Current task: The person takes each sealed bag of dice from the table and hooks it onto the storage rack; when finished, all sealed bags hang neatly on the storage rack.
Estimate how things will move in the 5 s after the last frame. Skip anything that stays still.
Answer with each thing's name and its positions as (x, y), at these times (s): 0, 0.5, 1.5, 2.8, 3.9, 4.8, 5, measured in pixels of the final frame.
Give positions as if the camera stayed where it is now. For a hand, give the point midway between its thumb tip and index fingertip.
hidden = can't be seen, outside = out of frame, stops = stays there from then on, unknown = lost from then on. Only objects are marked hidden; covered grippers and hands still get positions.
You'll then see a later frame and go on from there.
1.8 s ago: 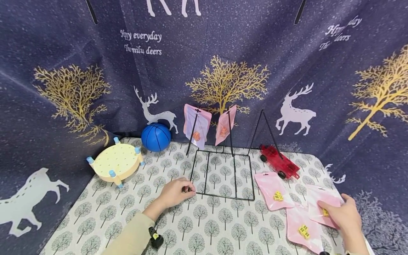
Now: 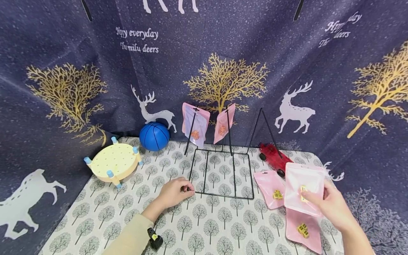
pink sealed bag of yellow dice: (304, 189) (268, 187) (234, 180) (230, 158) (228, 137) (225, 134) (225, 134)
right hand: (305, 187) (270, 189) (236, 180) (230, 160) (229, 142) (242, 155) (248, 160)

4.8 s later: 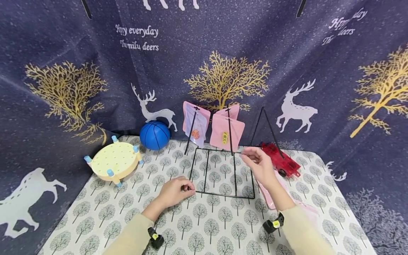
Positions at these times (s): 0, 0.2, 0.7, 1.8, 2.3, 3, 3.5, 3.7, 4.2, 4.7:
pink sealed bag of yellow dice: (270, 196) (270, 196) (270, 196) (273, 189) (271, 187) (273, 189) (276, 182) (279, 180) (281, 184) (284, 180)
right hand: (243, 155) (249, 159) (269, 167) (277, 188) (277, 187) (277, 189) (282, 183) (284, 182) (284, 186) (284, 181)

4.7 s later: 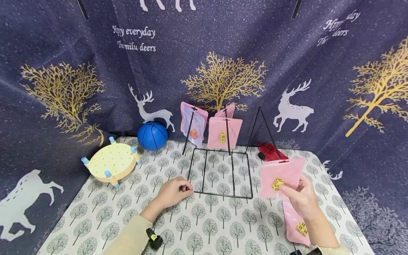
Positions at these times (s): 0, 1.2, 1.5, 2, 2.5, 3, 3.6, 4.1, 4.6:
pink sealed bag of yellow dice: (280, 178) (268, 155) (265, 146) (261, 134) (260, 128) (257, 126) stops
right hand: (281, 179) (271, 160) (268, 151) (262, 140) (261, 136) (269, 143) (294, 159) (301, 189) (304, 211)

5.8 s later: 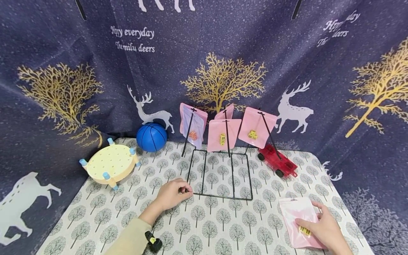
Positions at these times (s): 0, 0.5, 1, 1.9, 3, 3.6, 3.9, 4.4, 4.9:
pink sealed bag of yellow dice: (302, 223) (303, 214) (299, 203) (286, 187) hidden (273, 170) (268, 159) (262, 145) (261, 138)
right hand: (306, 211) (305, 206) (303, 195) (296, 179) (290, 169) (286, 157) (281, 149) (274, 135) (272, 129)

